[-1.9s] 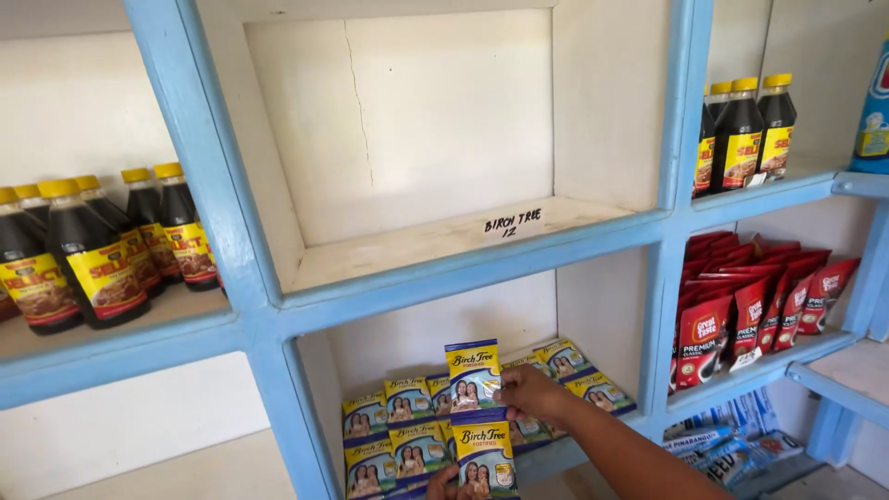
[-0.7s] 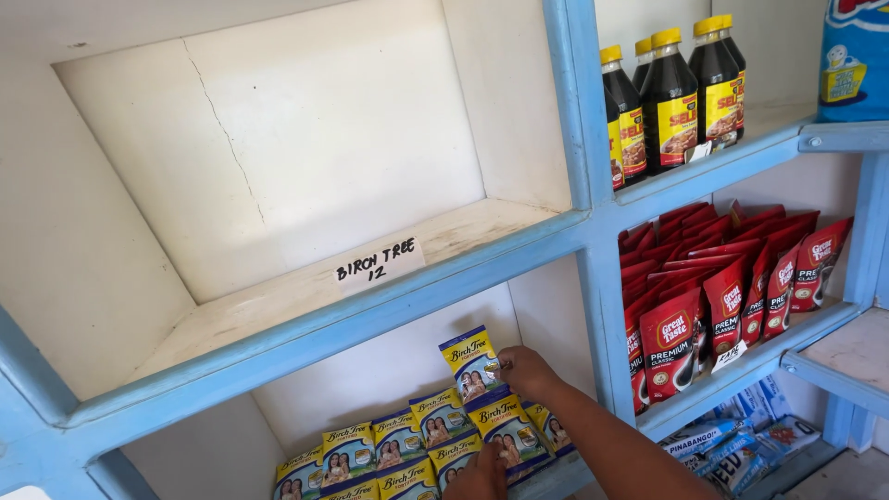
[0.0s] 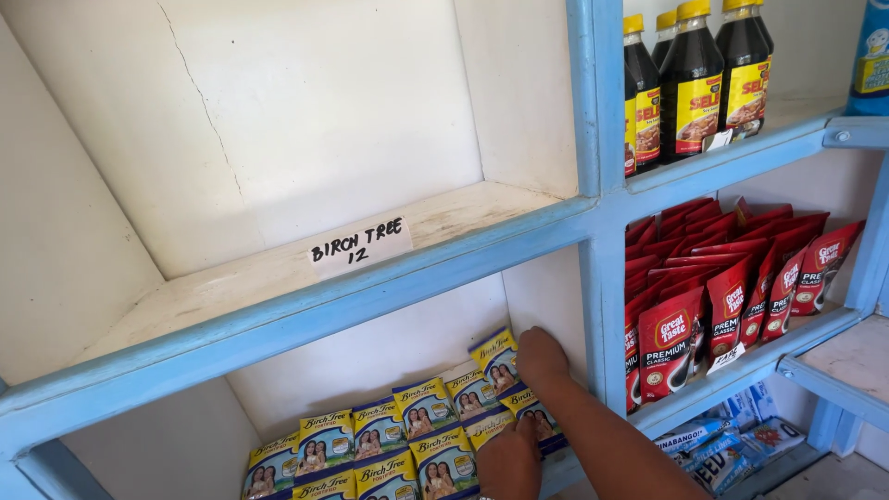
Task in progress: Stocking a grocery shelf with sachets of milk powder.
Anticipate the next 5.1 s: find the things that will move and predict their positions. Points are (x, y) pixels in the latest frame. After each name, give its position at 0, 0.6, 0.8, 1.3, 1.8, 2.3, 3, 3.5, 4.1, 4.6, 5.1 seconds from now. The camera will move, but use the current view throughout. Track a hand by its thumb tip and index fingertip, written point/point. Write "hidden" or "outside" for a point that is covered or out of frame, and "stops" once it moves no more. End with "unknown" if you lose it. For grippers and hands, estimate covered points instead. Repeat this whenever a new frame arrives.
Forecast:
yellow Birch Tree twin sachet: (517, 393) (515, 394) (514, 410) (551, 394) stops
yellow Birch Tree twin sachet: hidden hidden hidden outside outside outside outside outside outside (493, 408) (499, 393)
left hand: (532, 438)/(527, 426) (534, 475)/(531, 462) outside outside outside outside outside outside outside (495, 469)/(490, 447) (502, 448)/(495, 425)
right hand: (525, 350)/(526, 347) (491, 388)/(498, 367) (490, 393)/(496, 379) outside outside outside outside outside (531, 467)/(523, 463) (507, 384)/(506, 383) (508, 363)/(507, 363)

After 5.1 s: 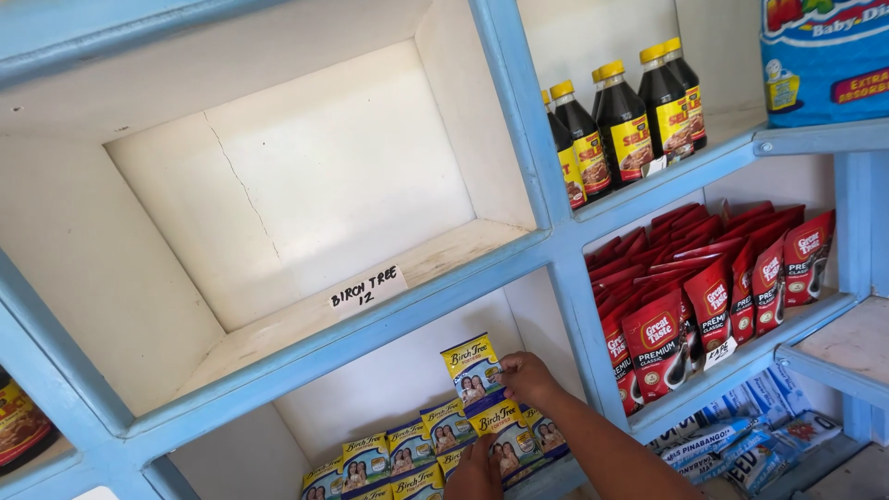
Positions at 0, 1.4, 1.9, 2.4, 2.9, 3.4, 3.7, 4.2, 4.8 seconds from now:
yellow Birch Tree twin sachet: (490, 406) (463, 458) (463, 454) (461, 452) (460, 444) stops
left hand: (496, 456)/(490, 436) outside/(497, 493) outside outside outside outside outside outside outside
right hand: (495, 377)/(495, 377) (489, 430)/(485, 416) (466, 442)/(463, 422) (457, 448)/(452, 430) outside outside outside outside outside

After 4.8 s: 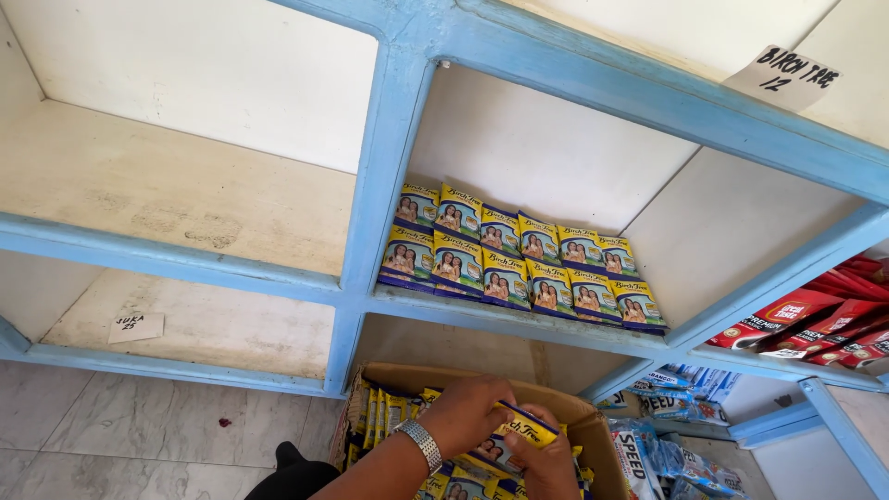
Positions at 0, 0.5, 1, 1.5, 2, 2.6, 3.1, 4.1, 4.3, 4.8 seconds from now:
yellow Birch Tree twin sachet: (497, 461) (502, 474) (529, 424) (550, 371) (549, 329) (517, 273) (511, 247) (527, 236) (530, 240) (518, 258)
left hand: (512, 418)/(506, 410) (517, 418)/(507, 415) (509, 396)/(511, 366) (507, 399)/(504, 378) (489, 376)/(504, 334) (448, 329)/(449, 306) (454, 314)/(455, 283) (477, 305)/(487, 278) (478, 305)/(487, 281) (473, 309)/(482, 285)
right hand: (519, 428)/(520, 409) (510, 436)/(515, 411) (548, 409)/(544, 394) (592, 372)/(584, 363) (581, 321)/(579, 324) (558, 259)/(556, 264) (564, 227)/(562, 232) (567, 212)/(565, 217) (568, 212)/(566, 219) (543, 232)/(544, 239)

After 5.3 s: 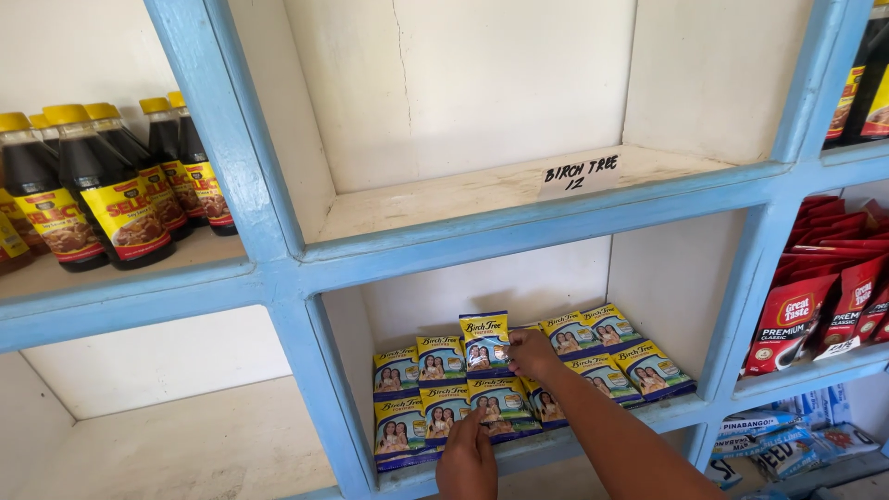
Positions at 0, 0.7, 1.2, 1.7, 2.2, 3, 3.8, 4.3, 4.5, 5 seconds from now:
left hand: (480, 431)/(479, 406) (489, 437)/(489, 419) (480, 454)/(484, 430) (502, 490)/(509, 467) outside outside outside outside outside outside
right hand: (504, 348)/(510, 354) (468, 364)/(471, 341) (471, 367)/(472, 352) outside outside outside/(571, 494) (591, 485)/(578, 488) (612, 469)/(591, 479) (593, 495)/(580, 491) (591, 493)/(583, 489)

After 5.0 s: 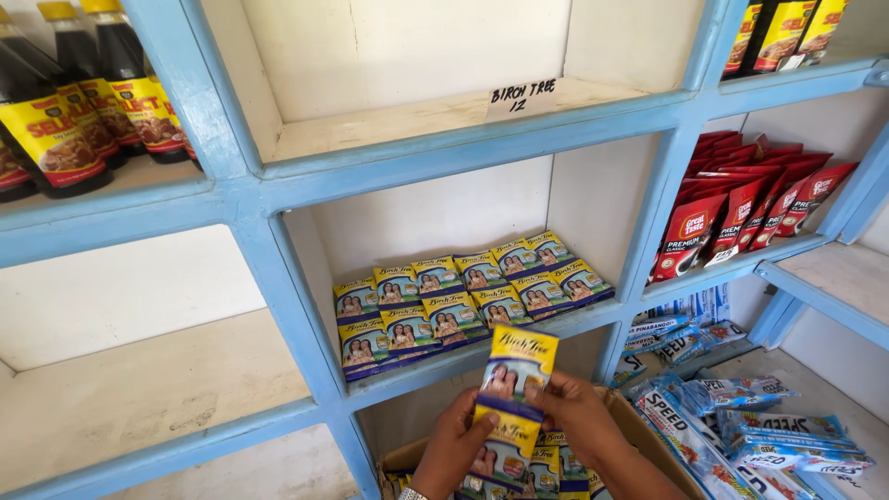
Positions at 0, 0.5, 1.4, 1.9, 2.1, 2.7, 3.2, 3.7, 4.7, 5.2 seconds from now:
yellow Birch Tree twin sachet: (510, 407) (499, 356) (373, 299) (352, 298) (353, 302) (356, 318) stops
left hand: (494, 413)/(497, 400) (476, 403)/(471, 376) (360, 352)/(362, 339) (352, 369)/(348, 349) (352, 359)/(345, 341) (358, 376)/(353, 352) (367, 386)/(370, 362) (375, 385)/(378, 364) (390, 388)/(395, 368) (397, 384)/(402, 366)
right hand: (526, 392)/(519, 390) (521, 340)/(516, 331) (383, 274)/(385, 273) (361, 272)/(367, 275) (361, 279)/(366, 281) (368, 290)/(370, 268) (338, 331)/(339, 306) (376, 305)/(378, 288) (342, 346)/(346, 322) (338, 319)/(336, 297)

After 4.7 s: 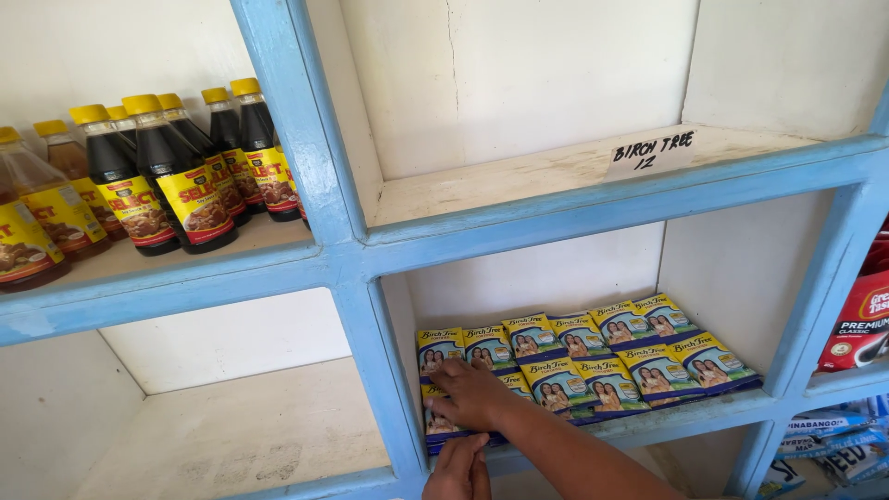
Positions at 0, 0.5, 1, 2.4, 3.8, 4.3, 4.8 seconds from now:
yellow Birch Tree twin sachet: hidden hidden hidden outside outside (613, 497) (579, 400)
left hand: (476, 458)/(482, 436) (485, 458)/(492, 437) (493, 452)/(497, 435) outside outside/(587, 474) (584, 495)/(581, 454) (570, 403)/(570, 373)
right hand: (429, 405)/(434, 377) (426, 375)/(425, 349) (487, 383)/(478, 369) outside/(618, 488) outside/(617, 497) (625, 483)/(608, 452) (622, 452)/(611, 417)

